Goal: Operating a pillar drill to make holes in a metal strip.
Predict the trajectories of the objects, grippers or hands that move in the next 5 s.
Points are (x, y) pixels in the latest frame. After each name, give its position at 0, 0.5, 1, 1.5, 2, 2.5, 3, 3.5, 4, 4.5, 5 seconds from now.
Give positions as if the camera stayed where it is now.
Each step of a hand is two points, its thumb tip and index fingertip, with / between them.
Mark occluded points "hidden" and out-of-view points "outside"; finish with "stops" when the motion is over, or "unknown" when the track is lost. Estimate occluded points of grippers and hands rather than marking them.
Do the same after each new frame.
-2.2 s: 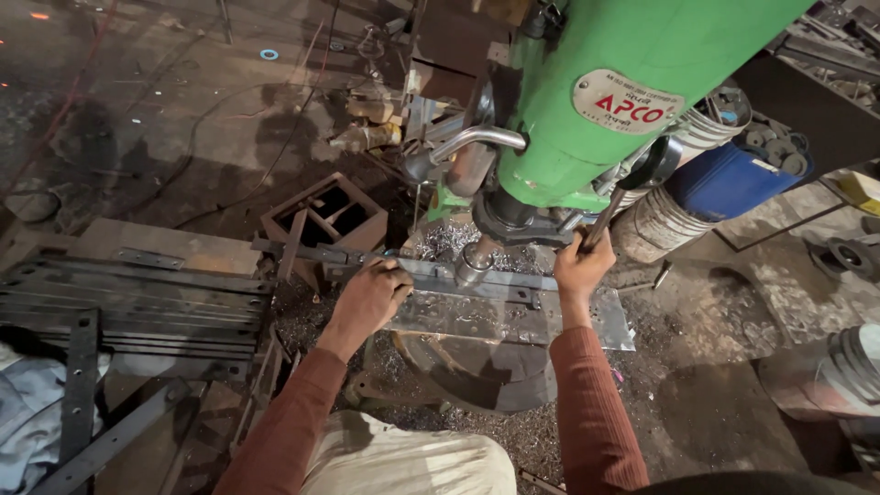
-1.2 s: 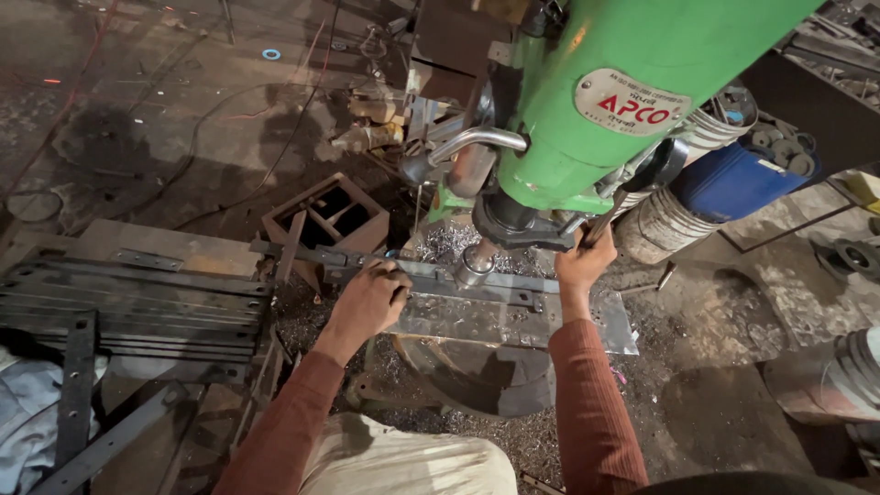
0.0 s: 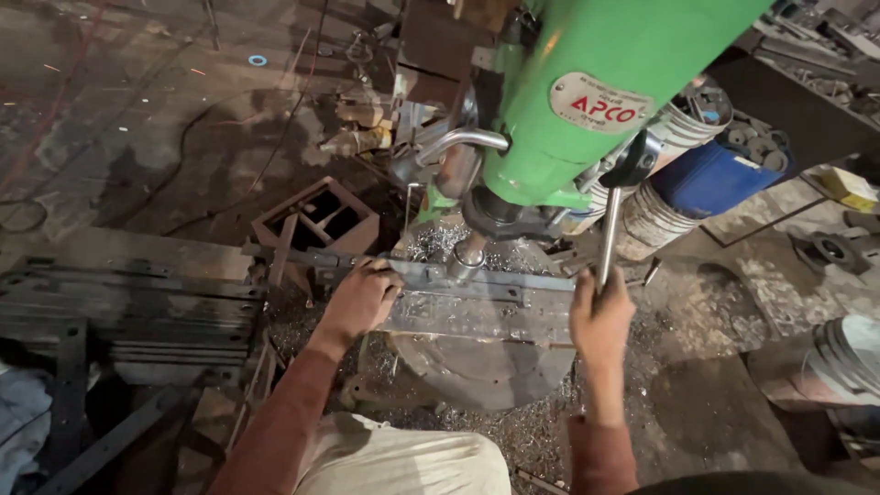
flat steel strip with holes: (408, 279) (409, 308) (382, 317) (382, 309) (390, 286) (396, 282) stops
left hand: (397, 290)/(399, 284) (404, 319)/(395, 295) (382, 316)/(388, 315) (388, 308)/(391, 297) (397, 297)/(394, 280) (375, 280)/(368, 269) (366, 287)/(361, 282) (367, 281)/(361, 281) (363, 290)/(364, 292) (371, 291)/(372, 297) (372, 297)/(370, 294)
right hand: (586, 273)/(587, 273) (583, 277)/(591, 274) (585, 275)/(593, 272) (585, 275)/(595, 273) (584, 274)/(592, 275) (583, 273)/(589, 277) (575, 251)/(576, 258) (573, 245)/(574, 257) (572, 244)/(574, 261) (569, 257)/(576, 269) (587, 285)/(593, 282)

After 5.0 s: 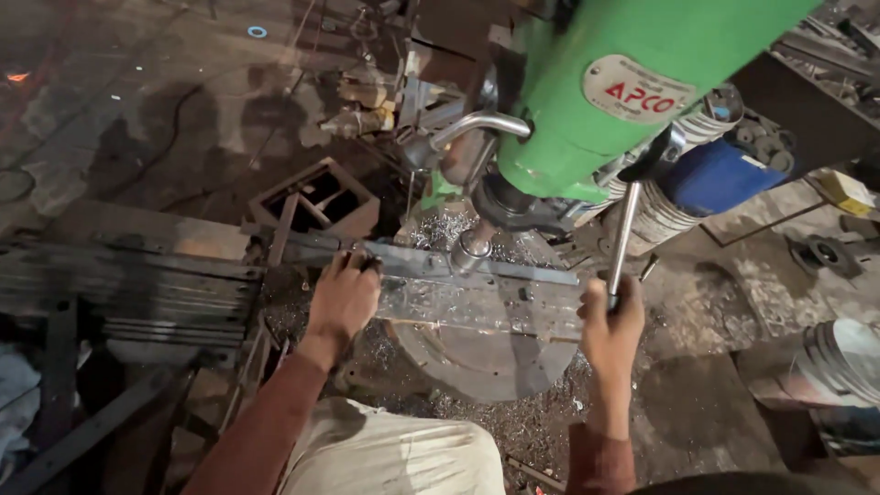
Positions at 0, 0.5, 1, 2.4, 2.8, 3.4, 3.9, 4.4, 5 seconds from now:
drill feed lever with black grip: (623, 239) (627, 255) (617, 256) (609, 218) (609, 216) (607, 214) stops
left hand: (373, 282)/(371, 280) (382, 289)/(373, 276) (377, 288)/(371, 272) (388, 270)/(372, 270) stops
right hand: (594, 279)/(599, 276) (666, 346)/(664, 344) (667, 343)/(653, 347) (583, 235)/(577, 256) (584, 227)/(576, 238) (583, 226)/(576, 234) (579, 225)/(575, 236) (580, 223)/(575, 232) (579, 222)/(574, 226)

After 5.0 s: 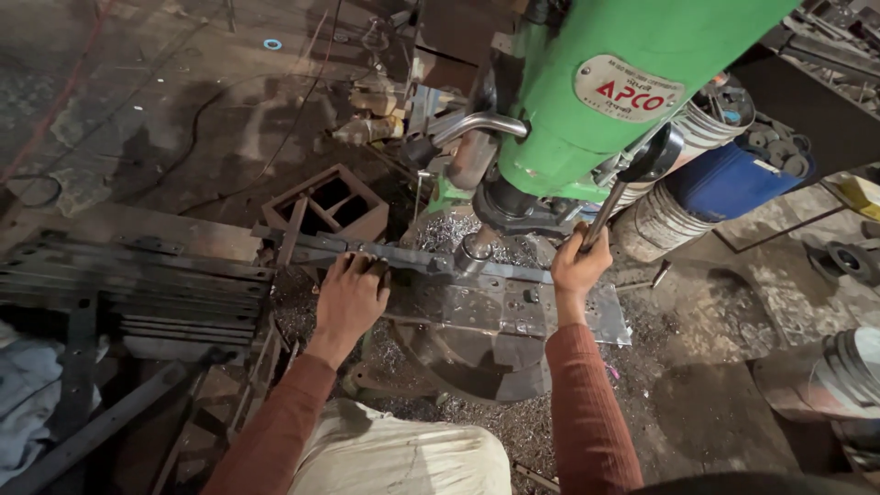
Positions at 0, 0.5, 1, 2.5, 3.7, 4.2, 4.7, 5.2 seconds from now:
drill feed lever with black grip: (605, 214) (603, 214) (601, 211) (612, 228) (619, 231) stops
flat steel strip with holes: (404, 264) (403, 268) (409, 273) (400, 273) (379, 332) (311, 419) (134, 479) outside
left hand: (387, 274)/(376, 271) (383, 288)/(376, 274) (383, 287)/(374, 275) (383, 279)/(369, 285) (351, 309)/(368, 292) (307, 400)/(309, 380) (210, 446)/(180, 430) (34, 446)/(7, 442)
right hand: (582, 225)/(576, 229) (581, 229)/(577, 224) (580, 225)/(581, 218) (589, 256)/(588, 258) (594, 269)/(600, 276) (588, 263)/(595, 262) stops

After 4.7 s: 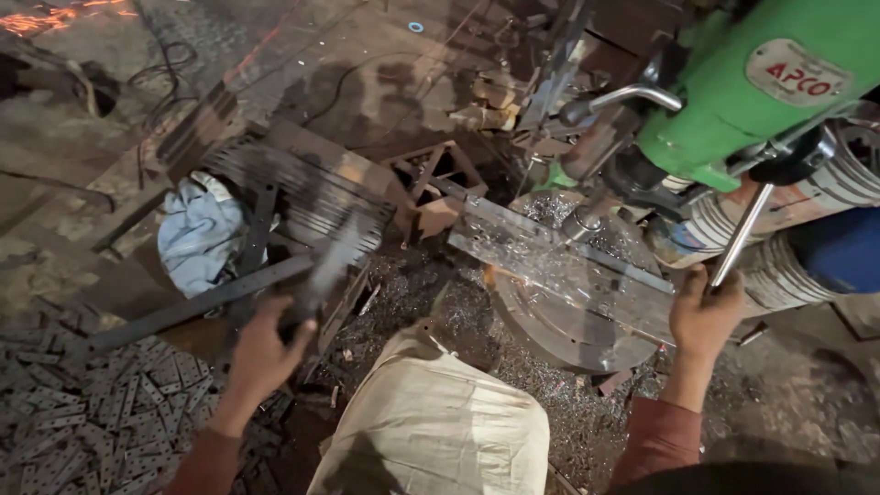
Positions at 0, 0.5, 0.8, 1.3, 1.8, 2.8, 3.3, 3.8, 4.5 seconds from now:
flat steel strip with holes: (305, 305) (192, 276) (193, 276) (214, 240) stops
flat steel strip with holes: hidden hidden hidden hidden (323, 167) (428, 199) (516, 276) (509, 257) (494, 231)
left hand: (319, 331)/(295, 314) (197, 289)/(179, 280) (251, 254)/(235, 240) (385, 204)/(382, 187) (374, 189)/(369, 185) (523, 271)/(522, 234) (603, 345)/(603, 322) (534, 267)/(522, 247) (508, 244)/(499, 231)

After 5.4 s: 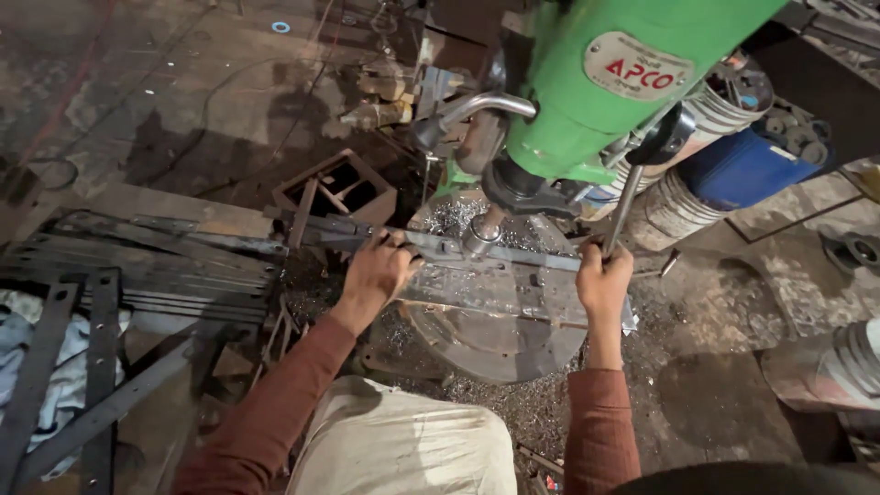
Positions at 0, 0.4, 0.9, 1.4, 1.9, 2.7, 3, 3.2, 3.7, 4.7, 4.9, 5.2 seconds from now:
left hand: (420, 263)/(410, 254) (419, 263)/(405, 256) (408, 259)/(407, 249) (410, 263)/(394, 262) (407, 259)/(388, 261) (406, 261)/(392, 260) (408, 265)/(394, 262) (410, 265)/(395, 261) (364, 337)/(378, 338) (406, 336)/(416, 337) (397, 333)/(406, 332) (394, 332)/(399, 327)
right hand: (594, 247)/(585, 251) (598, 252)/(587, 252) (603, 256)/(592, 255) (603, 256)/(592, 254) (597, 242)/(591, 245) (598, 234)/(592, 235) (596, 231)/(590, 233) (596, 229)/(591, 231) (594, 227)/(589, 225) (592, 221)/(587, 222) stops

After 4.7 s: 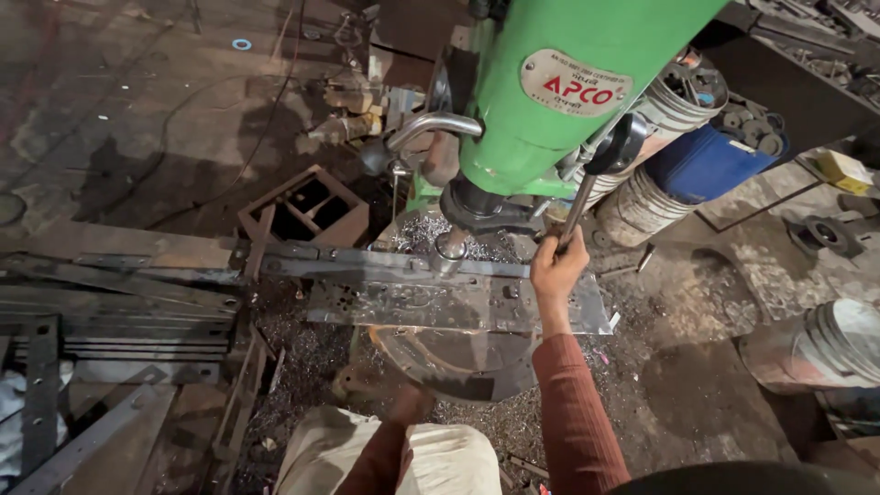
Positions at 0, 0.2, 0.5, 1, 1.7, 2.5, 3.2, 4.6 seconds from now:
drill feed lever with black grip: (576, 212) (577, 209) (575, 213) (577, 213) (576, 204) (569, 212) (571, 208) (579, 234)
left hand: (383, 361)/(394, 360) (373, 358)/(383, 355) (369, 357)/(376, 351) (367, 362)/(369, 354) (410, 363)/(406, 353) (446, 334)/(433, 325) (336, 340)/(326, 331) (366, 294)/(359, 294)
right hand: (556, 235)/(552, 235) (556, 232)/(551, 229) (556, 233)/(552, 232) (556, 234)/(553, 234) (556, 225)/(553, 223) (554, 228)/(551, 224) (551, 224)/(552, 219) (561, 274)/(558, 275)

